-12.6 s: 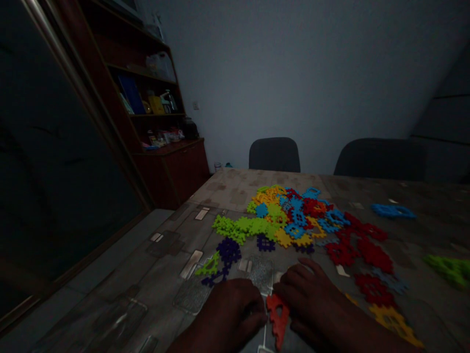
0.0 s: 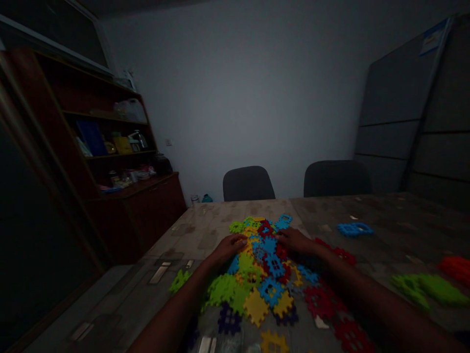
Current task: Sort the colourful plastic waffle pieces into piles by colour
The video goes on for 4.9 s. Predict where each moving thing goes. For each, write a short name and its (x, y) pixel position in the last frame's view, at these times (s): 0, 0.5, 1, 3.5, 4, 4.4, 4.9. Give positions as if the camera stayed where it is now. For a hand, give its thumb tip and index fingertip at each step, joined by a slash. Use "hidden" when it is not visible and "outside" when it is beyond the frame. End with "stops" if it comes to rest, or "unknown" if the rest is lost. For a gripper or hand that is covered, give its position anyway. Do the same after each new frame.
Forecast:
heap of mixed-colour waffle pieces: (263, 263) (262, 317) (250, 303) (257, 325) (267, 332) (268, 326) (267, 334)
blue window waffle piece: (271, 291) (277, 338) outside outside outside outside hidden
left hand: (249, 240)/(248, 241) (223, 269)/(226, 259) (177, 281)/(177, 264) (183, 306)/(186, 289) outside/(251, 348) outside outside
right hand: (272, 241)/(272, 236) (281, 249)/(275, 249) (273, 220)/(274, 214) (337, 323)/(326, 291) outside outside outside

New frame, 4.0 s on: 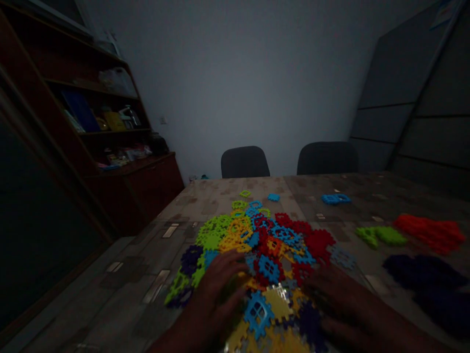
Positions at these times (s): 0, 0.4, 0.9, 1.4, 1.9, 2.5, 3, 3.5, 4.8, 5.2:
solid purple square waffle piece: (311, 323) (303, 311) (310, 316) outside (303, 342) (315, 337) outside stops
blue window waffle piece: (258, 313) (256, 297) hidden hidden hidden hidden hidden hidden (245, 320) (245, 320)
left hand: (241, 286)/(247, 268) (287, 341)/(292, 318) (255, 308)/(269, 302) (259, 303)/(278, 289) (263, 293)/(288, 275) (265, 276)/(273, 273) (276, 304)/(288, 291) (280, 306)/(297, 300) outside outside
right hand: (322, 320)/(302, 282) (311, 333)/(292, 304) (311, 307)/(300, 301) outside/(291, 337) (306, 337)/(289, 320) (315, 340)/(297, 312) (321, 315)/(317, 335) (321, 329)/(305, 319) unknown

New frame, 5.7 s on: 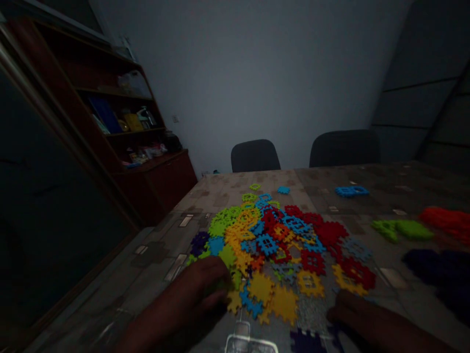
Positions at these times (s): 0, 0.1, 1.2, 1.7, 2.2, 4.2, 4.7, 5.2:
solid purple square waffle piece: (308, 344) (308, 344) (299, 329) (297, 325) (311, 332) stops
purple open-frame waffle piece: (340, 321) (339, 318) hidden hidden (360, 335) stops
purple window waffle piece: (215, 307) (215, 307) (213, 298) hidden hidden (273, 344) stops
purple triangular waffle piece: hidden hidden hidden hidden hidden (207, 285) (211, 288) (230, 271)
left hand: (224, 290)/(231, 294) (209, 314)/(220, 299) (210, 306)/(217, 298) unknown

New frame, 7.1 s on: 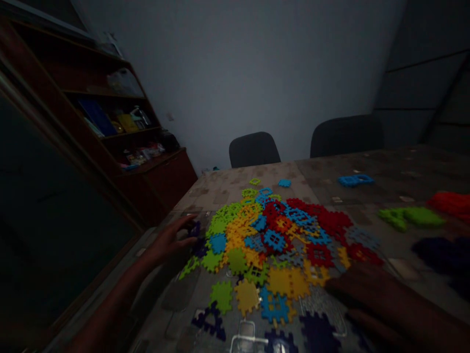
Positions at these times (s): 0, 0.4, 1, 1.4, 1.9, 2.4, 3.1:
heap of mixed-colour waffle pieces: (275, 236) (275, 236) (275, 236) (275, 236) (275, 236) (274, 235) (273, 224)
blue window waffle piece: (275, 306) (275, 306) (275, 306) (275, 306) (275, 306) (262, 307) (257, 273)
right hand: (352, 314)/(327, 290) (351, 294)/(331, 276) (349, 291)/(331, 274) (348, 291)/(330, 273) (332, 309)/(305, 288) (283, 319)/(259, 305) (287, 281)/(266, 269)

